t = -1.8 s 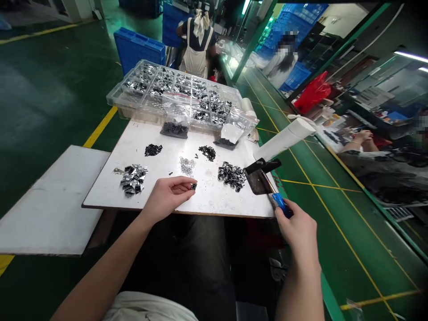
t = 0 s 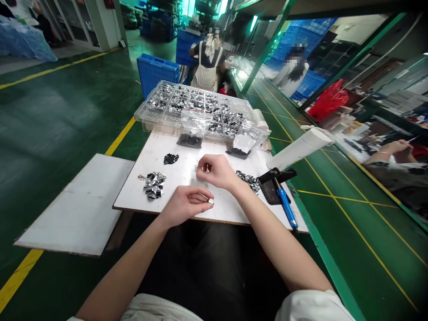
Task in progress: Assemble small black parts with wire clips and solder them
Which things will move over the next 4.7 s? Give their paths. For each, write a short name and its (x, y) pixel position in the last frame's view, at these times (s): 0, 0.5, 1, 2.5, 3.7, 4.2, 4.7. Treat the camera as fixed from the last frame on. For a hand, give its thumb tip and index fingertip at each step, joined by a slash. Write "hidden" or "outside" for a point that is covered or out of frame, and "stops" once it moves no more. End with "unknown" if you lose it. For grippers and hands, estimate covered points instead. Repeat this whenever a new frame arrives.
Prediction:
small black pin: (206, 169) (221, 197) (217, 198) (212, 196) hidden hidden hidden
left hand: (214, 206)/(214, 200) (213, 201)/(214, 193) (214, 200)/(214, 193) (210, 198)/(214, 193) (211, 199)/(210, 194) (211, 198)/(207, 194) (211, 197)/(214, 192)
right hand: (200, 173)/(199, 173) (224, 199)/(223, 195) (220, 200)/(219, 199) (214, 201)/(212, 199) (213, 200)/(211, 191) (211, 201)/(210, 194) (212, 196)/(213, 193)

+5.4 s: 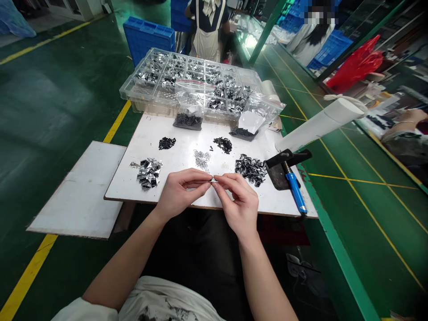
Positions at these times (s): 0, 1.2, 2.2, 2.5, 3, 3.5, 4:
blue-handled soldering iron: (292, 180) (292, 180) (292, 180) (292, 180) (293, 181) (267, 201) (260, 205)
right hand: (216, 185)/(212, 177) (214, 183)/(208, 173) (212, 186)/(214, 176) (256, 180)/(256, 175) (291, 183)/(296, 186) (274, 216)/(271, 197) (264, 214)/(262, 194)

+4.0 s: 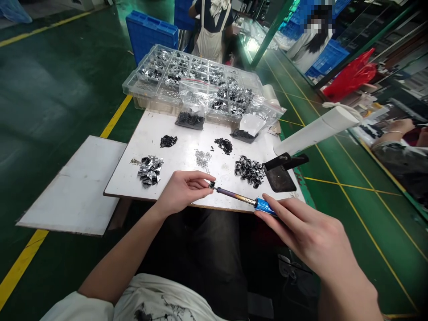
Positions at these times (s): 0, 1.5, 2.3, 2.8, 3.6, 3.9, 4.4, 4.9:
blue-handled soldering iron: (261, 205) (260, 205) (254, 206) (308, 206) (288, 179) stops
small black and silver part: (212, 185) (210, 183) (209, 183) (210, 184) hidden hidden (264, 168) hidden
left hand: (214, 192)/(215, 181) (213, 189)/(214, 179) (211, 189)/(214, 181) (212, 190)/(215, 182) (214, 194)/(219, 189) (218, 194)/(221, 186) (215, 191)/(218, 189) (163, 171)/(166, 170)
right hand: (263, 214)/(262, 195) (261, 214)/(264, 197) (255, 216)/(258, 202) (303, 206)/(310, 207) (213, 189)/(210, 186) (217, 189)/(214, 187) (261, 167)/(261, 161) (229, 186)/(237, 204)

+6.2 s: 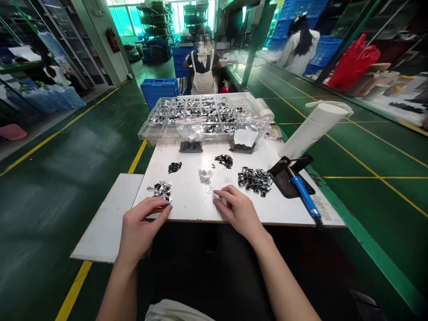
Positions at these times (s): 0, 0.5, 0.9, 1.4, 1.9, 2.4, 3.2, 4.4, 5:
small black and silver part: (169, 203) (203, 192) (208, 196) stops
left hand: (169, 209)/(170, 207) (203, 194)/(203, 189) (210, 200)/(209, 191) (211, 201)/(210, 194) (212, 203)/(212, 194) (213, 204)/(213, 196) (212, 202)/(210, 194) (210, 201)/(211, 195) (208, 201)/(213, 197)

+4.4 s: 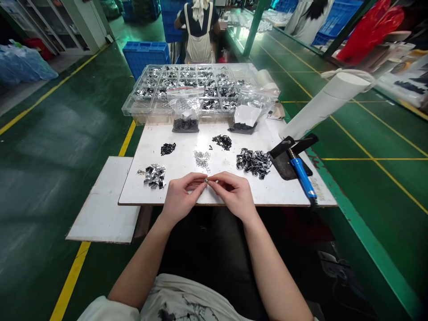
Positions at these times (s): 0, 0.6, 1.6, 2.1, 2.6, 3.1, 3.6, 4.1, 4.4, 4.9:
left hand: (208, 184)/(209, 178) (205, 184)/(211, 180) (205, 185)/(210, 182) (205, 186)/(209, 183) (208, 186)/(204, 184) stops
right hand: (209, 182)/(206, 181) (207, 183)/(209, 182) (210, 183)/(213, 181) (208, 183)/(209, 181) (210, 184)/(204, 183) (209, 185)/(204, 184) (209, 186)/(203, 185) (208, 186)/(205, 186) (208, 186)/(205, 186) (209, 189)/(207, 191)

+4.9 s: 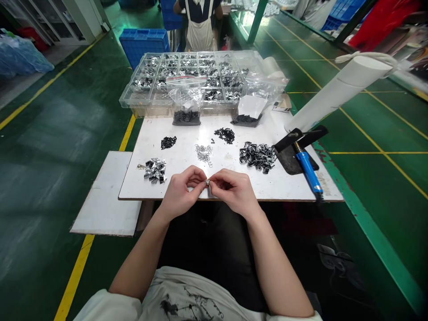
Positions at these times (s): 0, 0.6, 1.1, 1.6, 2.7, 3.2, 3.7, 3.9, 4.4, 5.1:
small black and silver part: (208, 182) (209, 178) (207, 174) (205, 174) (206, 173) (207, 174) (208, 177) (206, 174) (209, 177) (210, 180)
small black pin: hidden (212, 140) (212, 140) (211, 141) (210, 174) (208, 176) (209, 175) (209, 175) (210, 174) hidden
left hand: (208, 183)/(206, 181) (210, 182)/(210, 174) (210, 180)/(210, 172) (209, 178)/(209, 172) (208, 177)/(207, 168) (209, 178)/(209, 170) (209, 179)/(209, 176) (209, 179)/(207, 171) (209, 181)/(214, 175) (208, 182)/(217, 177)
right hand: (211, 183)/(209, 186) (211, 178)/(208, 179) (219, 153)/(216, 155) (215, 142)/(212, 146) (212, 176)/(209, 175) (211, 177)/(208, 176) (209, 177)/(213, 173) (209, 177)/(213, 173) (208, 179)/(213, 174) (209, 181)/(213, 175)

